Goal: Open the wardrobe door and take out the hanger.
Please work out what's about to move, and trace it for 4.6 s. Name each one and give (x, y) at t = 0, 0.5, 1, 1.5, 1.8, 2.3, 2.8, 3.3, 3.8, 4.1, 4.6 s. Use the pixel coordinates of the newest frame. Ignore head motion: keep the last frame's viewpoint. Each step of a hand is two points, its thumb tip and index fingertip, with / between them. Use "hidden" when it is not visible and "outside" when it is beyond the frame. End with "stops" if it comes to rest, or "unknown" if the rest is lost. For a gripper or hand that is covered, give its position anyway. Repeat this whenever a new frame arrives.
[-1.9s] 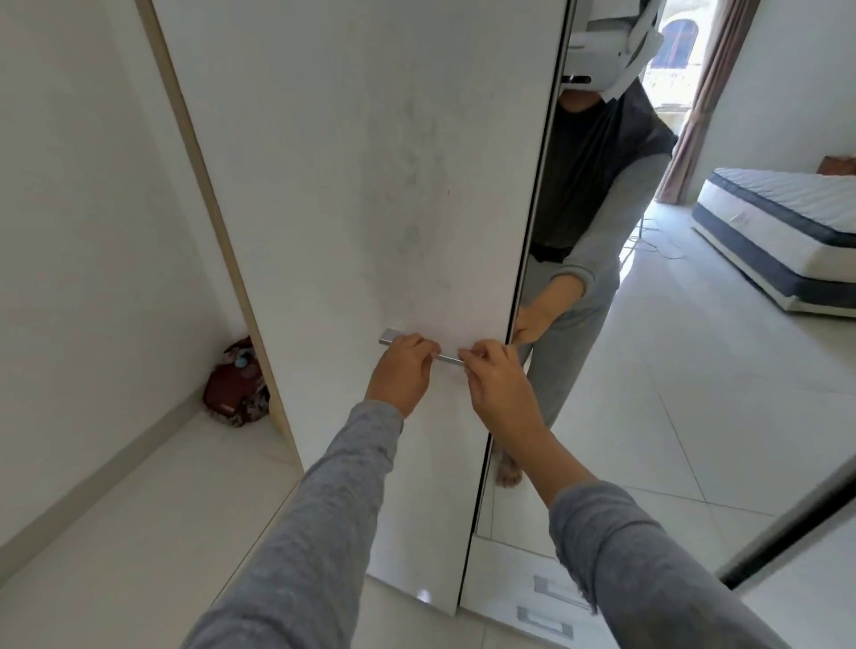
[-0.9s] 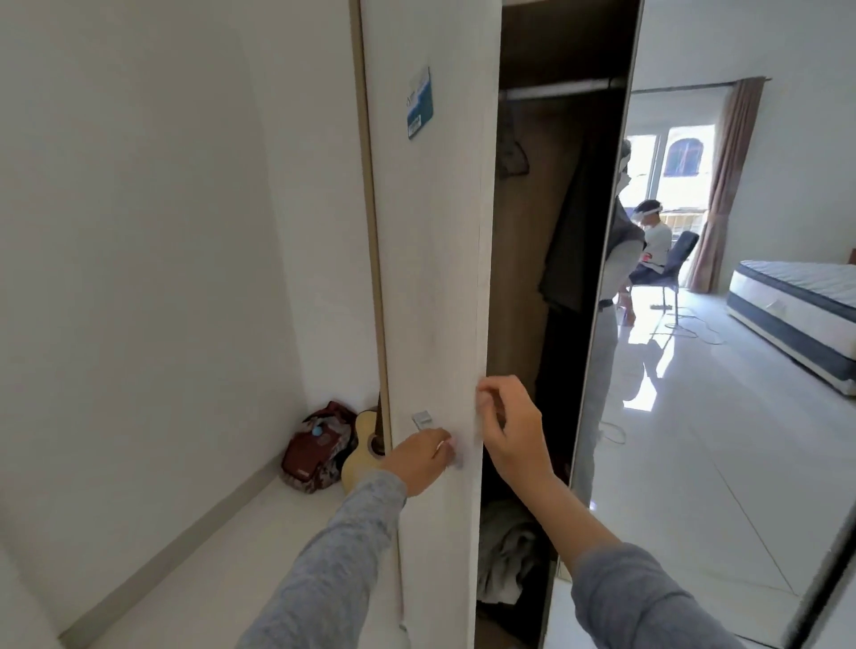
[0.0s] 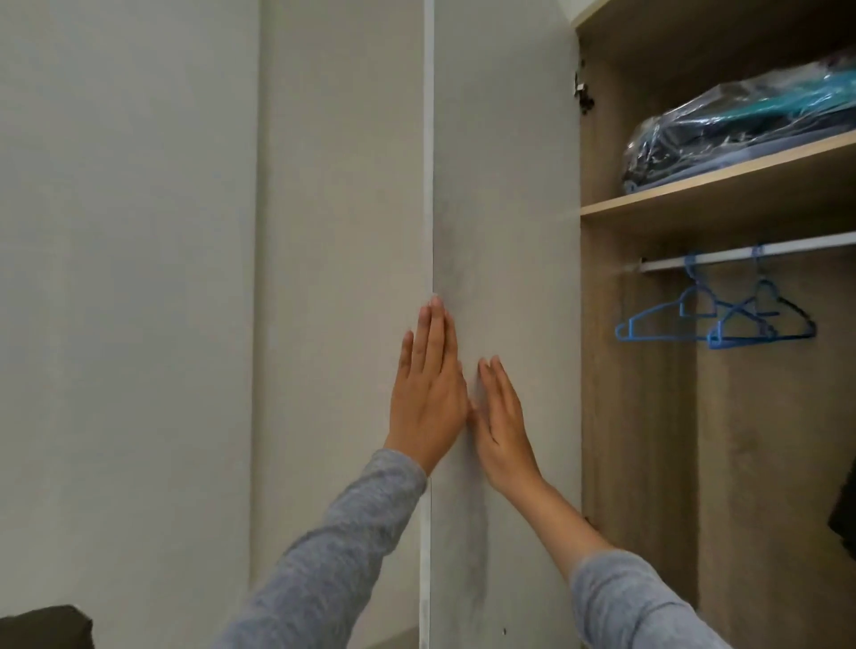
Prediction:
white wardrobe door: (506, 388) (477, 378) (469, 376) (468, 376) (454, 390) (563, 451) stops
left hand: (452, 365)/(437, 312) (414, 398)/(406, 357) (391, 437)/(396, 388) (387, 447)/(389, 396) (419, 446)/(409, 403) (726, 497)/(697, 454) outside outside unknown
right hand: (470, 397)/(483, 357) (441, 417)/(450, 373) (436, 435)/(438, 391) (435, 439)/(428, 395) (470, 453)/(461, 419) (728, 447)/(700, 395) outside outside unknown

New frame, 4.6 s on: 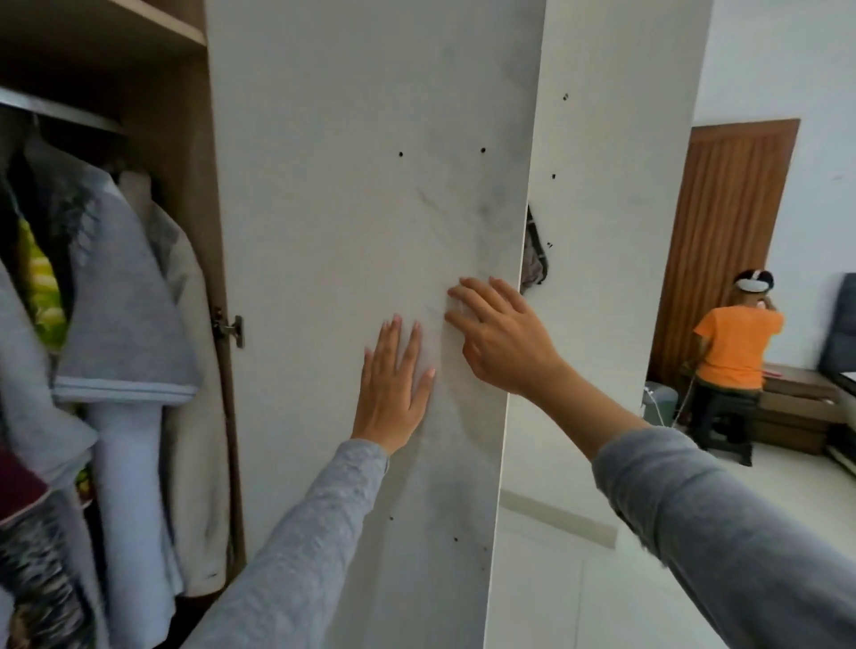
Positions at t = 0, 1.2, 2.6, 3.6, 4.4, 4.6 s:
mirrored wardrobe door: (374, 321) (416, 313) stops
left hand: (431, 368)/(414, 324) (216, 400)/(193, 356) unknown
right hand: (474, 340)/(458, 316) (315, 390)/(314, 338) unknown

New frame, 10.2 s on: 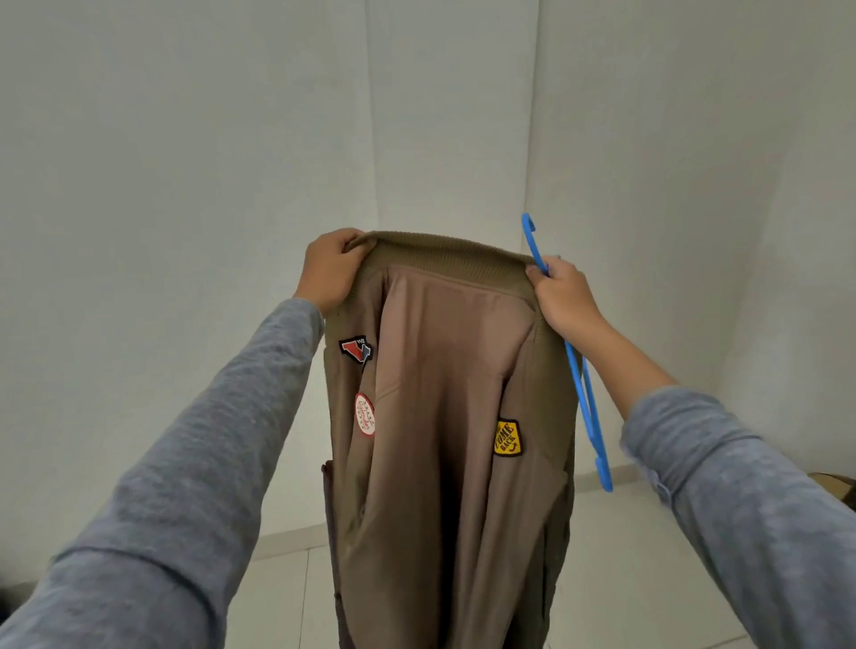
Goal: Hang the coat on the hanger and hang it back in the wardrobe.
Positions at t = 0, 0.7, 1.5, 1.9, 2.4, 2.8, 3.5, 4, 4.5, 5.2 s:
blue plastic hanger: (578, 361) (585, 382) (522, 379) (521, 407) (470, 422) (474, 457) (464, 440) (416, 455) (387, 452) (418, 383)
olive brown jacket: (448, 448) (447, 468) (404, 493) (408, 498) (417, 495) (409, 529) (423, 539) (412, 552) (408, 540) (386, 493)
left hand: (370, 239)/(377, 251) (408, 309)/(414, 320) (340, 304)/(347, 315) (334, 301)/(345, 314) (400, 305)/(398, 321) (454, 433)/(450, 436) (395, 386)/(397, 396) (350, 396)/(363, 395) (302, 401)/(316, 401) (323, 370)/(315, 373)
right hand: (534, 265)/(539, 283) (526, 291)/(539, 304) (516, 320)/(509, 340) (505, 349)/(503, 374) (456, 367)/(469, 390) (473, 378)/(478, 408) (482, 381)/(457, 401) (413, 503)/(424, 501) (474, 406)/(461, 414) (452, 347)/(452, 359)

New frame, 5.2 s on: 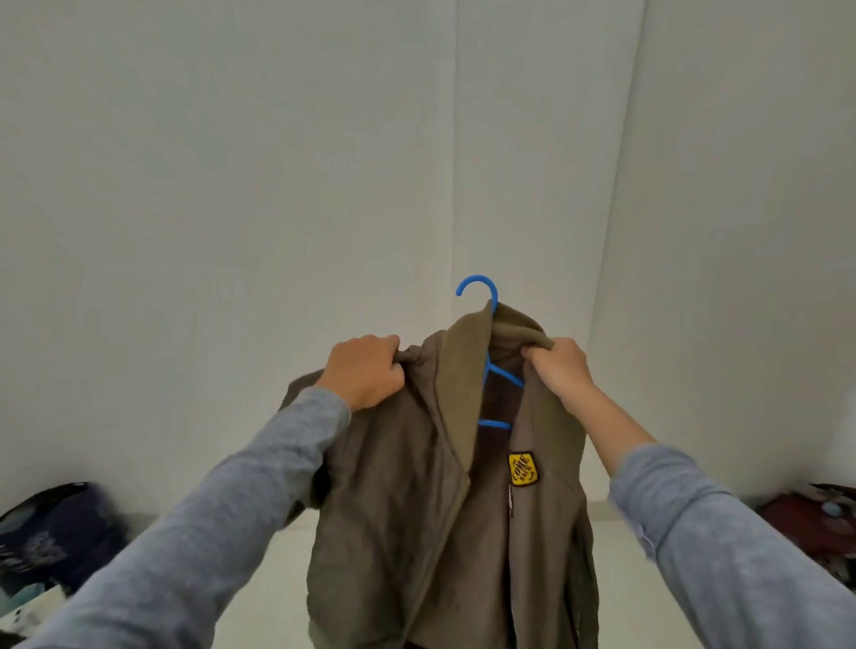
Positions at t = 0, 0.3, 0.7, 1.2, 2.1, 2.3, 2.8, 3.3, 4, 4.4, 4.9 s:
blue plastic hanger: (488, 381) (468, 375) (453, 344) (436, 343) (440, 335) (426, 331) (420, 342) (428, 324) (443, 340) (471, 370) (493, 387)
olive brown jacket: (448, 488) (447, 496) (437, 472) (444, 472) (460, 462) (453, 466) (444, 463) (441, 463) (427, 477) (456, 496) (470, 510)
left hand: (395, 359)/(388, 361) (412, 366)/(396, 385) (379, 339)/(368, 356) (378, 316)/(381, 331) (394, 314)/(386, 344) (383, 312)/(380, 340) (379, 316)/(361, 343) (372, 303)/(363, 332) (397, 314)/(378, 344) (438, 335)/(403, 355) (392, 362)/(400, 368)
right hand: (527, 348)/(525, 360) (463, 348)/(457, 355) (516, 342)/(519, 334) (526, 330)/(528, 338) (540, 294)/(544, 315) (554, 324)/(572, 325) (613, 317)/(601, 343) (528, 320)/(525, 322) (439, 272)/(448, 269) (442, 239)/(454, 246) (465, 258)/(478, 263)

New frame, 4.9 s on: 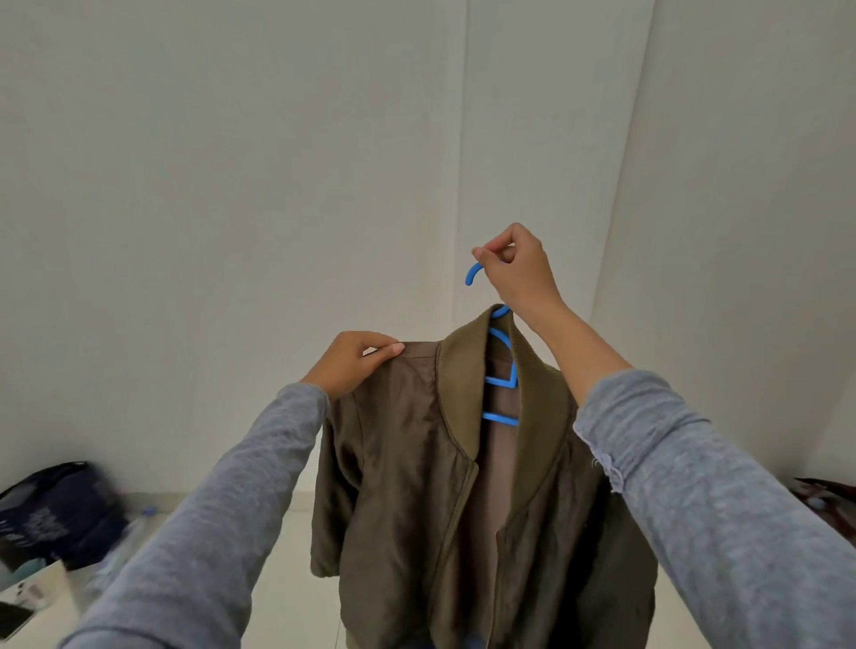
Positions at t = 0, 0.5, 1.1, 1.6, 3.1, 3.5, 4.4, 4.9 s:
blue plastic hanger: (500, 372) (494, 381) (469, 399) (642, 495) hidden hidden hidden hidden
olive brown jacket: (475, 488) (467, 502) (448, 528) outside hidden hidden hidden outside
left hand: (401, 347)/(408, 352) (463, 364)/(448, 374) (428, 364)/(415, 391) (588, 418)/(562, 449) unknown
right hand: (476, 246)/(489, 251) (468, 257)/(481, 266) (549, 428)/(556, 446) (784, 574)/(835, 629) unknown

